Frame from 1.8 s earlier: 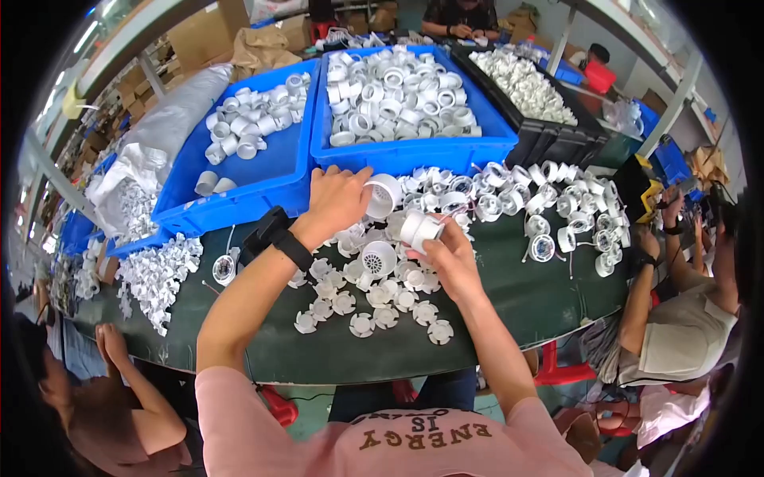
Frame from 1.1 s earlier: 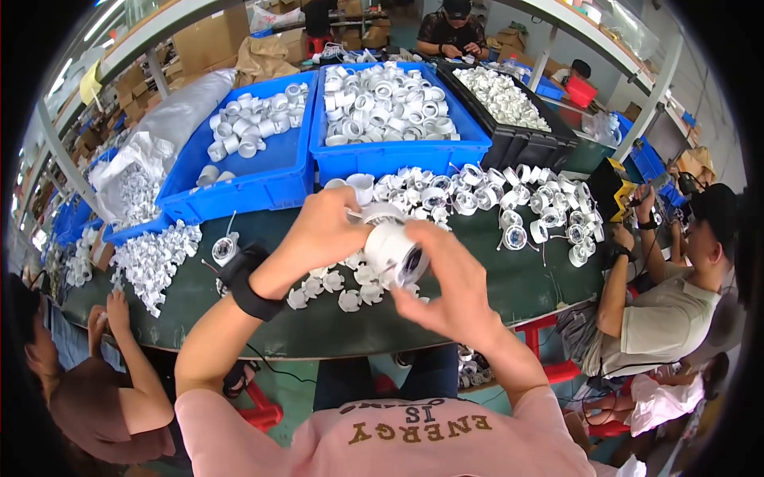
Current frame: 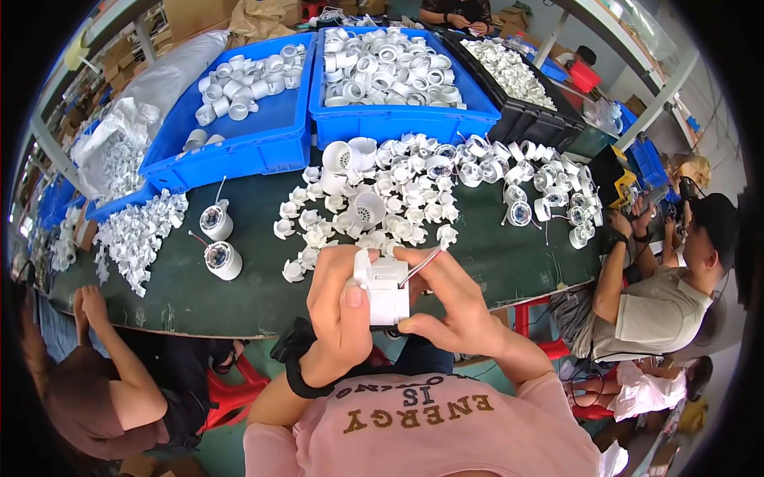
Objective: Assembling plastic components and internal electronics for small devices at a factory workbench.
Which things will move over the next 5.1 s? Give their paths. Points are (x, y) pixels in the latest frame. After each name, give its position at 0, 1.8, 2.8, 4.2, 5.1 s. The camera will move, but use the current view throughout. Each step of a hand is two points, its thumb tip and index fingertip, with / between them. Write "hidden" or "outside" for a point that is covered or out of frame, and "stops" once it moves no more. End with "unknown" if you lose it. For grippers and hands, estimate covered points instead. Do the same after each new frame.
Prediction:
white ring housing with wired motor: (392, 292) hidden hidden (189, 259) (189, 259)
round wired motor module: hidden (492, 188) (483, 180) (468, 230) (334, 292)
white fan impeller: hidden hidden (471, 215) (449, 237) (332, 308)
left hand: (358, 287)/(370, 254) (376, 62)/(361, 57) (388, 204)/(403, 169) (349, 325)/(350, 315) (328, 288)/(338, 270)
right hand: (395, 329)/(400, 253) (489, 204)/(500, 173) (484, 185)/(484, 164) (473, 242)/(475, 219) (389, 237)/(377, 222)

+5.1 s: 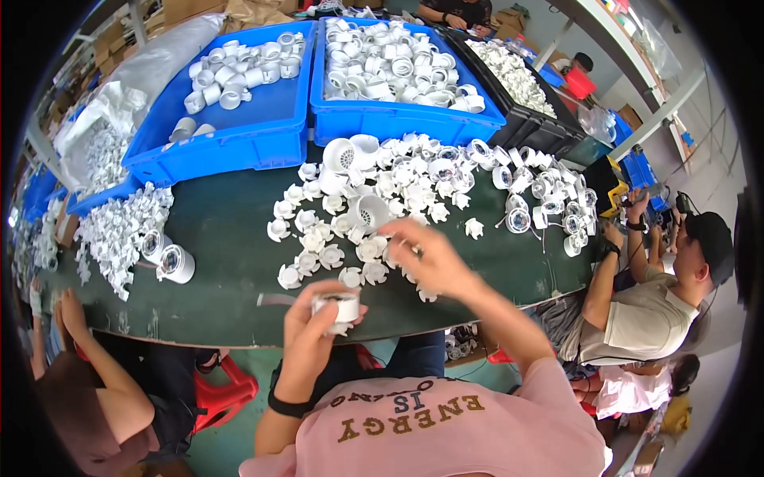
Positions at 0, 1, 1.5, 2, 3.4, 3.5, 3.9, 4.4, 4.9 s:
round wired motor module: (338, 306) (303, 301) (309, 310) (305, 312) (309, 310) (308, 307) hidden hidden hidden
white fan impeller: (340, 327) (312, 313) (318, 319) (320, 314) (322, 315) (322, 316) hidden hidden hidden
handful of white ring housings: hidden (406, 108) (436, 70) (389, 140) (395, 137) stops
round white plastic part: hidden hidden hidden hidden hidden hidden (496, 130) (655, 173) hidden
left hand: (332, 303)/(341, 283) (293, 287)/(309, 280) (298, 295)/(316, 291) (287, 295)/(306, 291) (300, 294)/(319, 293) (296, 296)/(316, 298) (281, 298)/(293, 295) (276, 299)/(279, 293) (276, 309)/(280, 302)
right hand: (394, 247)/(382, 230) (411, 123)/(402, 104) (426, 87)/(429, 67) (403, 126)/(401, 112) (436, 108)/(438, 87) (433, 121)/(440, 103) (484, 144)/(500, 112) (649, 172)/(670, 173) (547, 192)/(560, 170)

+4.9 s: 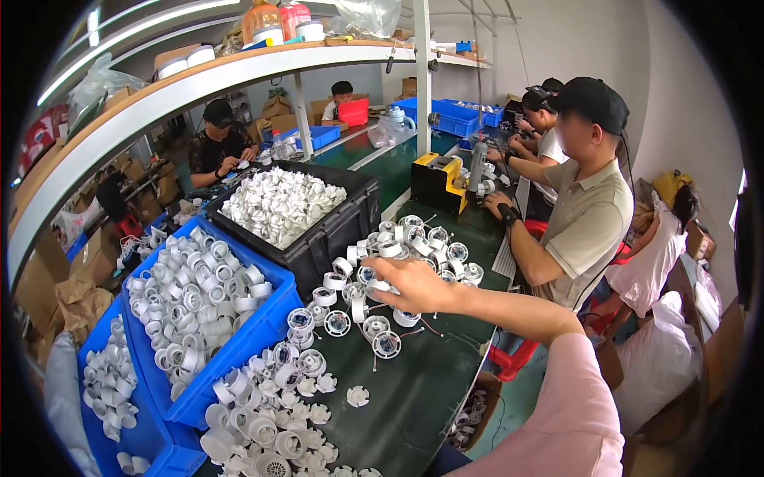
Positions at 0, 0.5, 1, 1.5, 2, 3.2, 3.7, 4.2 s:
white ring housing: hidden hidden hidden hidden (197, 325) outside outside outside
white plastic collar ring: hidden hidden hidden hidden (254, 318) (357, 435) stops
right hand: (379, 296)/(369, 264) (297, 276)/(290, 255) (250, 335)/(237, 314) (256, 318)/(251, 299) (211, 339)/(209, 321) outside outside outside

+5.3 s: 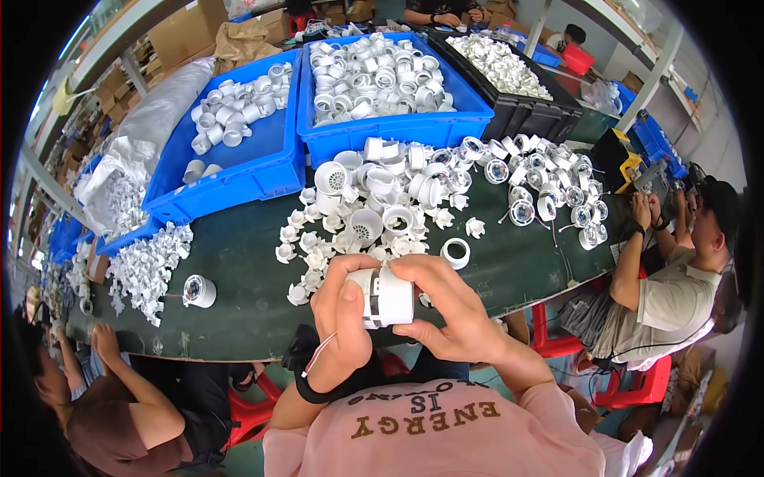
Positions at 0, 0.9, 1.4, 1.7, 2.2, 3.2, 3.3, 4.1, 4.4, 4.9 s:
round wired motor module: (364, 298) (359, 263) (404, 237) (406, 253) (410, 256) (418, 319) (418, 321) (209, 285) (205, 275) (205, 275)
white ring housing: (395, 297) (367, 259) (393, 229) (396, 248) (392, 259) (404, 320) (404, 320) (215, 290) (210, 277) (210, 277)
white grille cup: hidden hidden (237, 117) (239, 126) (236, 141) (395, 300) (396, 298) hidden hidden hidden
round wired motor module: (522, 212) (522, 212) (522, 212) (522, 212) (522, 212) (522, 212) (522, 212) (520, 214) (487, 218) (482, 220)
left hand: (350, 283)/(371, 265) (348, 242)/(361, 243) (352, 257)/(351, 216) (247, 130)/(235, 123) (253, 126)/(245, 129) (384, 315)/(387, 285) (386, 314)/(387, 284) (205, 279)/(211, 283) (243, 304)/(224, 289) (309, 317)/(295, 297)
right hand: (395, 332)/(395, 269) (380, 286)/(379, 239) (385, 256)/(396, 209) (393, 270)/(399, 223) (393, 281)/(401, 234) (413, 350)/(414, 289) (413, 349)/(414, 289) (510, 224)/(516, 200) (490, 226)/(489, 203) (486, 229)/(486, 206)

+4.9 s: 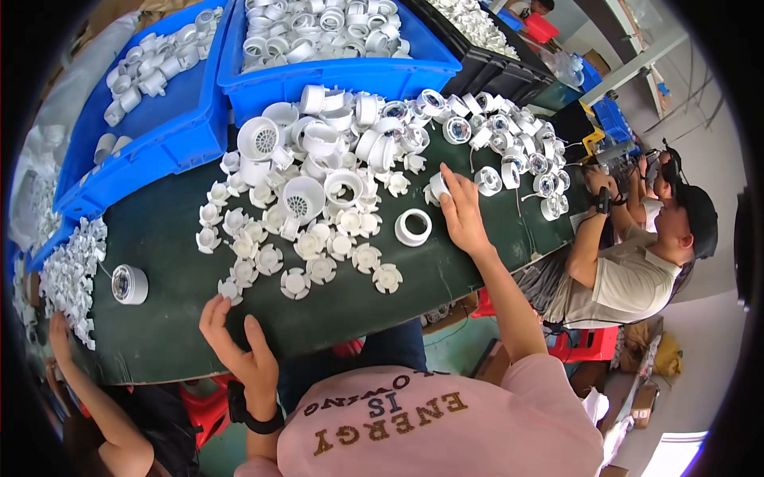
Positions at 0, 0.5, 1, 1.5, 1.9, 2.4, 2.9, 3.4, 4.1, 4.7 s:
round wired motor module: (439, 186) (435, 187) (336, 311) (313, 306) (348, 298) (322, 296) (289, 304) (306, 300) (326, 349) (340, 255)
white fan impeller: (431, 196) (410, 220) (381, 254) (340, 303) (330, 300) (318, 297) (307, 294) hidden hidden hidden
white ring housing: hidden hidden hidden (394, 142) (373, 270) (354, 302) (169, 147) (332, 307) (352, 346) (339, 246)
left hand: (246, 323)/(226, 301) (245, 321)/(229, 302) (354, 311)/(332, 278) (321, 293)/(330, 276) (318, 262)/(352, 250) (284, 256)/(312, 245) (251, 270)/(287, 268) (274, 269)/(306, 259) (298, 321)/(320, 292) (361, 264)/(324, 215)
right hand: (444, 197)/(444, 170) (435, 199)/(437, 165) (368, 332)/(346, 277) (382, 161)/(393, 125) (377, 278)/(354, 224) (354, 306)/(337, 245) (153, 161)/(179, 134) (331, 321)/(324, 262) (347, 363)/(334, 285) (346, 264)/(357, 212)

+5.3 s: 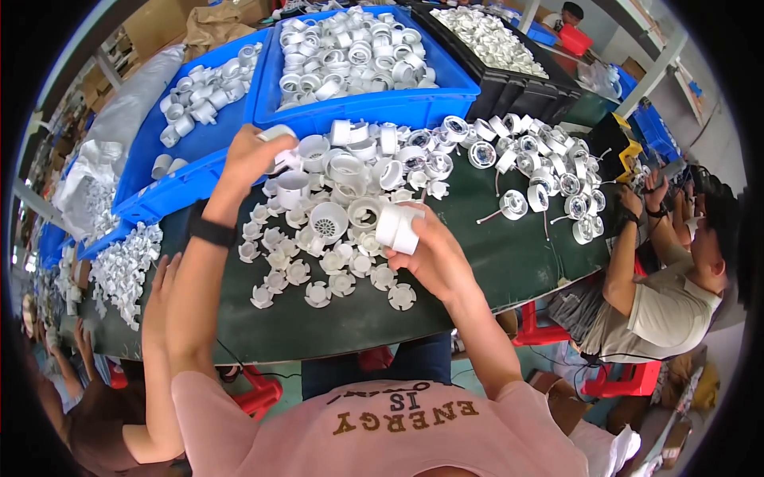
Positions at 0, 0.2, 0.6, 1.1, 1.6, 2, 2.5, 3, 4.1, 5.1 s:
round wired motor module: (408, 233) (378, 278) (363, 321) (348, 337) (342, 314) (195, 292) (188, 286) stops
white ring housing: (398, 228) (359, 273) (351, 315) (336, 332) (332, 308) (200, 294) (195, 288) stops
white grille cup: (279, 143) (310, 206) (304, 289) (293, 338) (312, 307) hidden hidden hidden hidden hidden
round wired motor module: (513, 204) (513, 204) (513, 204) (513, 204) (513, 204) (518, 205) (458, 185) (500, 198) (471, 193) (381, 329)
white fan impeller: hidden hidden hidden hidden hidden hidden hidden hidden (461, 204) (380, 342)
left hand: (295, 143)/(283, 143) (283, 183)/(308, 179) (290, 283)/(300, 245) (294, 351)/(296, 283) (326, 325)/(312, 288) (195, 290)/(198, 283) (320, 288)/(314, 263) (465, 217)/(468, 202) (354, 325)/(360, 318) (401, 348)/(371, 282)
right hand: (419, 219)/(393, 209) (363, 308)/(377, 236) (355, 357)/(372, 281) (338, 380)/(348, 300) (334, 346)/(342, 291) (522, 226)/(505, 196) (456, 196)/(462, 176) (503, 203)/(500, 186) (475, 201)/(473, 179) (375, 343)/(381, 288)

